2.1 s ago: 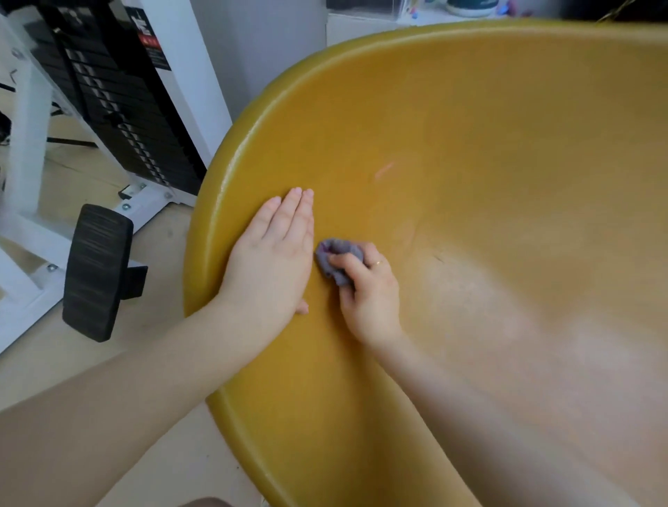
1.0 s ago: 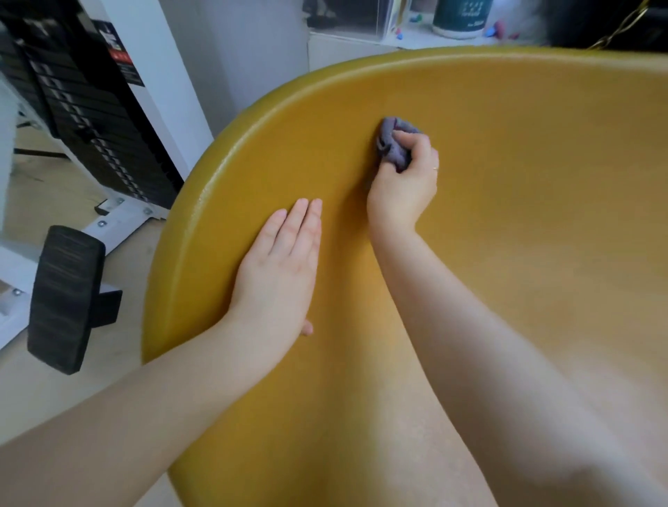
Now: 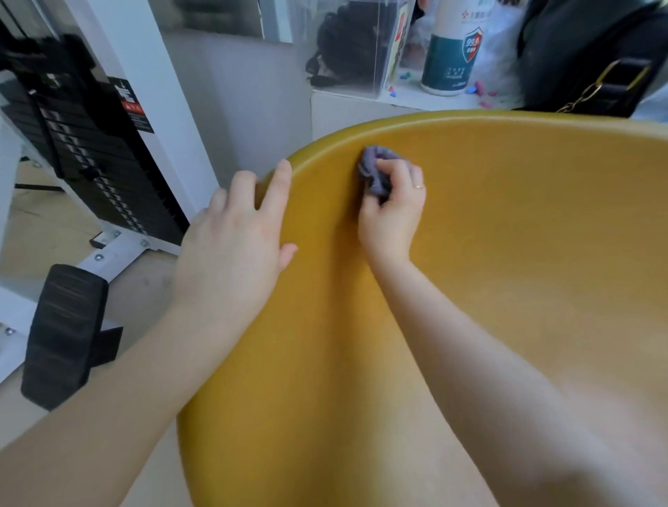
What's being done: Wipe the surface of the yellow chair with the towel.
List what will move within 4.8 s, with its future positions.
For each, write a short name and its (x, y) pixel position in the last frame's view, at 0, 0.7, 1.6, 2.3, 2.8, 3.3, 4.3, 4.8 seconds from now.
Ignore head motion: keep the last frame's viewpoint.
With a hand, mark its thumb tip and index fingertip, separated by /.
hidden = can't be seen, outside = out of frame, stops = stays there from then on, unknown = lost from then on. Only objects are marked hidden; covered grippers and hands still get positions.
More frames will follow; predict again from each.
gray-purple towel: (376, 170) (447, 134) (395, 291) (401, 363) (415, 314) (424, 274) (408, 372) (402, 323)
left hand: (283, 249)/(269, 165) (331, 271)/(342, 181) (356, 330)/(364, 234) (365, 333)/(375, 244) (370, 331)/(383, 252) (370, 332)/(385, 254) (380, 341)/(389, 262) (382, 343)/(389, 261)
right hand: (377, 192)/(370, 171) (445, 154)/(445, 129) (402, 295)/(390, 280) (398, 371)/(388, 367) (407, 326)/(411, 296) (429, 282)/(424, 270) (416, 379)/(403, 370) (407, 331)/(394, 321)

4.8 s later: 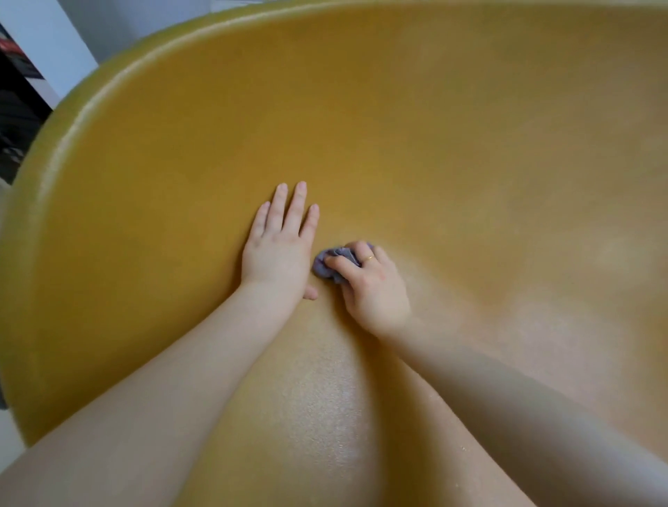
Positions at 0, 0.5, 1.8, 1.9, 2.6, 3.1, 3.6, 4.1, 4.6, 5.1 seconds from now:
gray-purple towel: (337, 262) (361, 199) (499, 91) (440, 124) (368, 303) outside outside outside outside outside
left hand: (316, 286)/(314, 193) (312, 280)/(309, 175) (376, 212)/(406, 107) (366, 227)/(390, 122) (367, 306)/(355, 205) (573, 430)/(545, 333) outside/(598, 427) outside/(482, 408) outside/(407, 432) outside/(336, 433)
right hand: (341, 270)/(330, 262) (370, 211)/(359, 190) (489, 107)/(491, 71) (436, 133)/(423, 109) (369, 315)/(346, 307) outside/(643, 397) outside outside outside outside

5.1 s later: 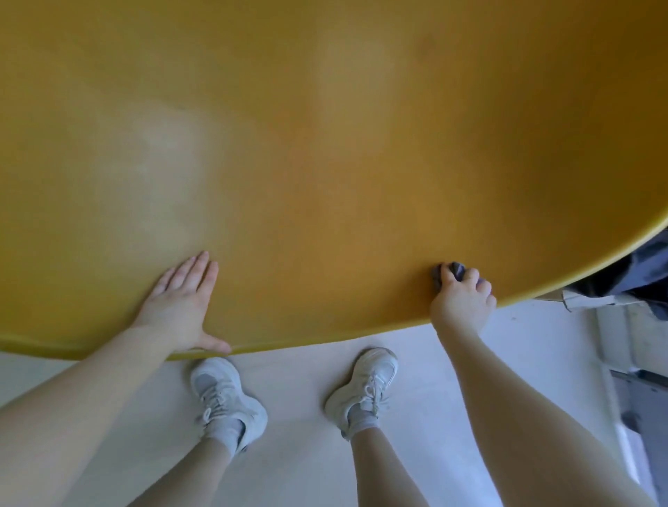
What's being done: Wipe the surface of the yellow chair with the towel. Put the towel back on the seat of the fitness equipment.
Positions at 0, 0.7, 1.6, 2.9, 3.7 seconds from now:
gray-purple towel: (448, 274) (142, 301) hidden hidden hidden
left hand: (237, 346)/(216, 256) (109, 378)/(81, 254) unknown
right hand: (452, 285)/(451, 262) (137, 315)/(128, 286) unknown

